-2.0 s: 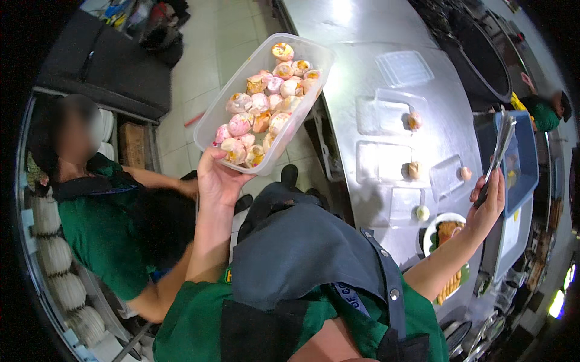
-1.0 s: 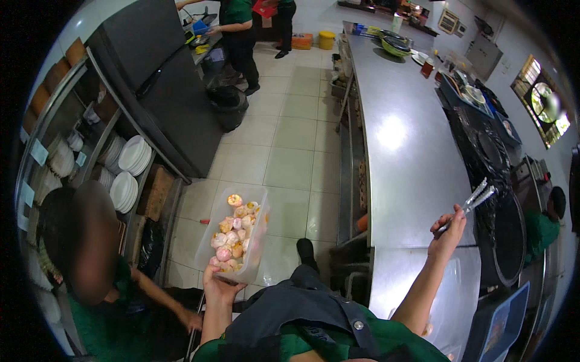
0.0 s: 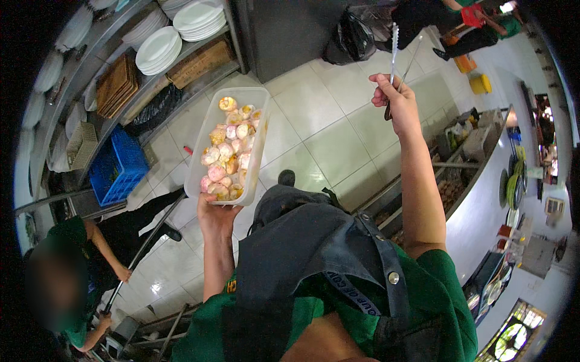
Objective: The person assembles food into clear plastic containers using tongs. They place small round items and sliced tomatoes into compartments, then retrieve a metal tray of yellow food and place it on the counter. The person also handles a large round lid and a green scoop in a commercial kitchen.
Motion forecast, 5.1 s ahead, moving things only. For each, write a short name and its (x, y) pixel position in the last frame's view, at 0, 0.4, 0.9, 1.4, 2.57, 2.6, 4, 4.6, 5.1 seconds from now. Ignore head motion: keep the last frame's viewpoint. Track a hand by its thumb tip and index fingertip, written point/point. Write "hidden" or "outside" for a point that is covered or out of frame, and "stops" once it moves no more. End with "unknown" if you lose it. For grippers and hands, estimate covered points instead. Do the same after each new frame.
clear plastic tub of peeled eggs: (228, 147) (238, 131) (256, 114) (274, 37) outside outside (293, 4) hidden hidden
metal tongs: (395, 71) (294, 39) outside outside (457, 35) (457, 35) (448, 37) (320, 40) (295, 107)
clear plastic tub of sliced tomatoes: hidden hidden hidden (259, 15) (259, 15) (259, 15) (291, 111) (331, 150) (327, 163)
dark lower refrigerator door: (288, 32) (288, 32) (313, 3) outside (387, 25) (386, 26) (383, 36) (380, 31) outside
left hand: (212, 194)/(219, 173) (230, 193)/(232, 174) (255, 152)/(250, 144) (271, 86)/(262, 84) (279, 23)/(280, 22) (277, 22)/(278, 21) (298, 149)/(290, 142) (373, 196)/(338, 196) (374, 170)/(349, 194)
right hand: (378, 77)/(370, 80) (318, 44)/(314, 40) (240, 2)/(238, 1) outside (454, 30)/(451, 34) (455, 31)/(452, 35) (445, 42)/(439, 43) (374, 43)/(349, 33) (297, 85)/(278, 91)

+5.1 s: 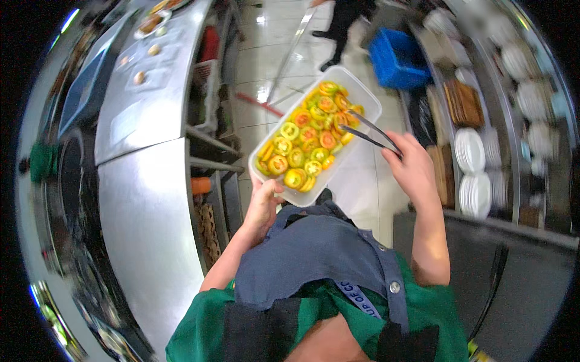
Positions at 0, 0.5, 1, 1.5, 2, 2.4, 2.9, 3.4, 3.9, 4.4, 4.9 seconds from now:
metal tongs: (373, 134) (386, 118) (365, 195) (290, 270) (392, 315) stops
clear plastic tub of sliced tomatoes: (314, 136) (261, 183) (276, 278) (297, 275) (379, 311) stops
left hand: (279, 187)/(270, 159) (309, 259)/(286, 232) (342, 308)/(317, 298) (365, 315)/(347, 311) (463, 310)/(464, 308) (478, 295)/(473, 296) (476, 292)/(472, 295) (478, 294)/(474, 293) (481, 309)/(479, 305) (466, 320)/(468, 317) (460, 321)/(461, 318)
right hand: (390, 153)/(392, 136) (427, 143)/(413, 125) (420, 229)/(409, 217) (335, 289)/(312, 301) (449, 305)/(451, 295) (461, 250)/(460, 245) (460, 254)/(458, 250) (458, 254)/(456, 250) (462, 254)/(461, 251) (480, 252)/(477, 249) (482, 261)/(481, 259)

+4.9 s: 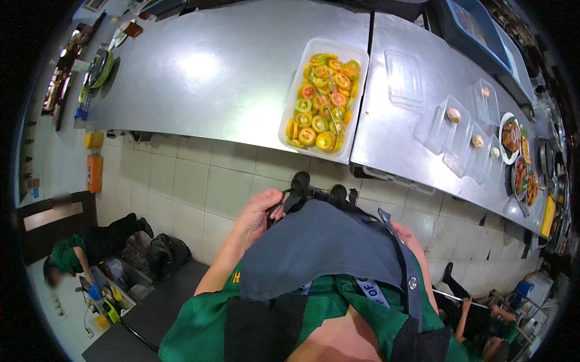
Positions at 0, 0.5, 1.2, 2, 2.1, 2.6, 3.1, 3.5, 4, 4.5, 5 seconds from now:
metal tongs: (327, 104) (327, 104) (327, 104) (327, 104) (327, 104) (327, 104) (327, 104) (327, 104) (327, 104) (327, 104) (358, 85)
left hand: (283, 195)/(284, 200) (313, 198)/(311, 202) (313, 188)/(314, 183) (315, 183)/(313, 180) (316, 182)/(314, 179) (316, 183)/(313, 180) (313, 184)/(322, 180) (325, 179)/(325, 175) (319, 180)/(323, 176) (301, 172)/(307, 166) (269, 163)/(271, 157)
right hand: (387, 233)/(382, 236) (372, 207)/(372, 211) (373, 199)/(374, 198) (388, 197)/(388, 195) (388, 197)/(388, 194) (384, 194)/(384, 193) (382, 196)/(380, 193) (377, 191)/(375, 188) (387, 202)/(386, 200) (408, 162)/(404, 160) (351, 91)/(355, 69)

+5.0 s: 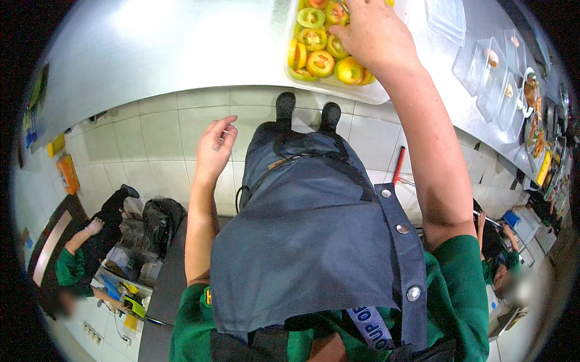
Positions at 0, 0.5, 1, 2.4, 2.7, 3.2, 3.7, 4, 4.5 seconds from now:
metal tongs: (379, 1) outside (351, 17) (494, 81) (467, 46) outside outside (490, 45) (492, 75)
clear plastic tub of sliced tomatoes: (335, 41) (335, 41) (347, 10) (356, 6) (360, 3) (352, 7) (347, 7) (350, 7) (343, 9)
left hand: (234, 130)/(235, 119) (250, 83)/(251, 63) (297, 72)/(285, 46) (300, 84)/(298, 40) (327, 90)/(305, 47) (340, 93)/(311, 54) (329, 95)/(303, 55) (323, 94)/(301, 55) (319, 94)/(298, 52)
right hand: (352, 24)/outside (415, 8)/outside (370, 40)/(375, 23) (497, 109)/(492, 101) (477, 67)/(474, 61) (462, 25)/(454, 7) (417, 8)/(409, 3) (506, 82)/(500, 66) (501, 95)/(501, 89)

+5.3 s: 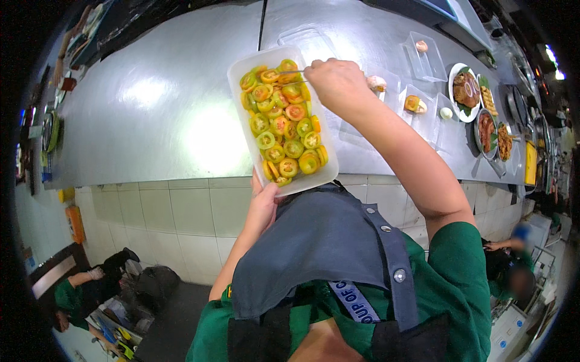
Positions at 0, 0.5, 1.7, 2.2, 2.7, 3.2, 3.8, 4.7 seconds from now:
metal tongs: (297, 77) (348, 56) (281, 74) (280, 104) (445, 124) (440, 131) (345, 66) (154, 266)
clear plastic tub of sliced tomatoes: (283, 120) (329, 102) (262, 142) (243, 156) (320, 147) (311, 132) (185, 215) (144, 240)
left hand: (277, 186)/(262, 158) (273, 191)/(259, 162) (271, 191)/(255, 163) (268, 191)/(252, 164) (258, 191)/(243, 165) (252, 196)/(239, 169) (247, 221)/(231, 189) (283, 177)/(281, 200)
right hand: (325, 80)/(320, 79) (379, 80)/(368, 70) (313, 77)/(304, 73) (303, 110)/(303, 105) (452, 150)/(450, 141) (444, 147)/(446, 142) (356, 93)/(355, 72) (135, 249)/(139, 257)

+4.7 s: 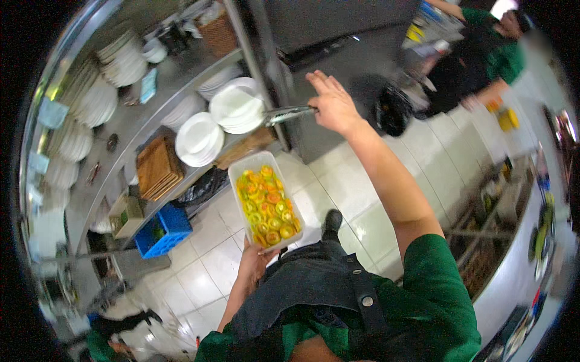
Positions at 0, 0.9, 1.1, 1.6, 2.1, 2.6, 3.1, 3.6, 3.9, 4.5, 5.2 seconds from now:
metal tongs: (295, 113) (454, 156) (494, 197) (522, 312) (504, 351) (533, 239) outside outside (162, 322) (151, 296) (142, 325)
clear plastic tub of sliced tomatoes: (266, 203) (275, 153) (227, 155) (286, 158) (265, 143) (258, 167) hidden hidden hidden hidden hidden
dark lower refrigerator door: (340, 91) (388, 105) (397, 139) (432, 199) (425, 227) (423, 221) (218, 291) hidden hidden hidden hidden
left hand: (263, 245)/(257, 227) (274, 217)/(275, 200) (277, 200)/(286, 190) (285, 150)/(291, 148) (278, 141)/(282, 141) (288, 254)/(296, 256) (281, 209)/(283, 210) (286, 337)/(292, 337) (271, 334)/(275, 330) outside (206, 356)/(210, 355)
right hand: (320, 110)/(312, 106) (431, 152)/(427, 146) (470, 197)/(466, 190) (511, 296)/(514, 289) (499, 334)/(505, 324) (488, 270)/(499, 261) (259, 361)/(267, 359) outside (161, 323)/(163, 314) (151, 297)/(153, 289) (141, 324)/(139, 319)

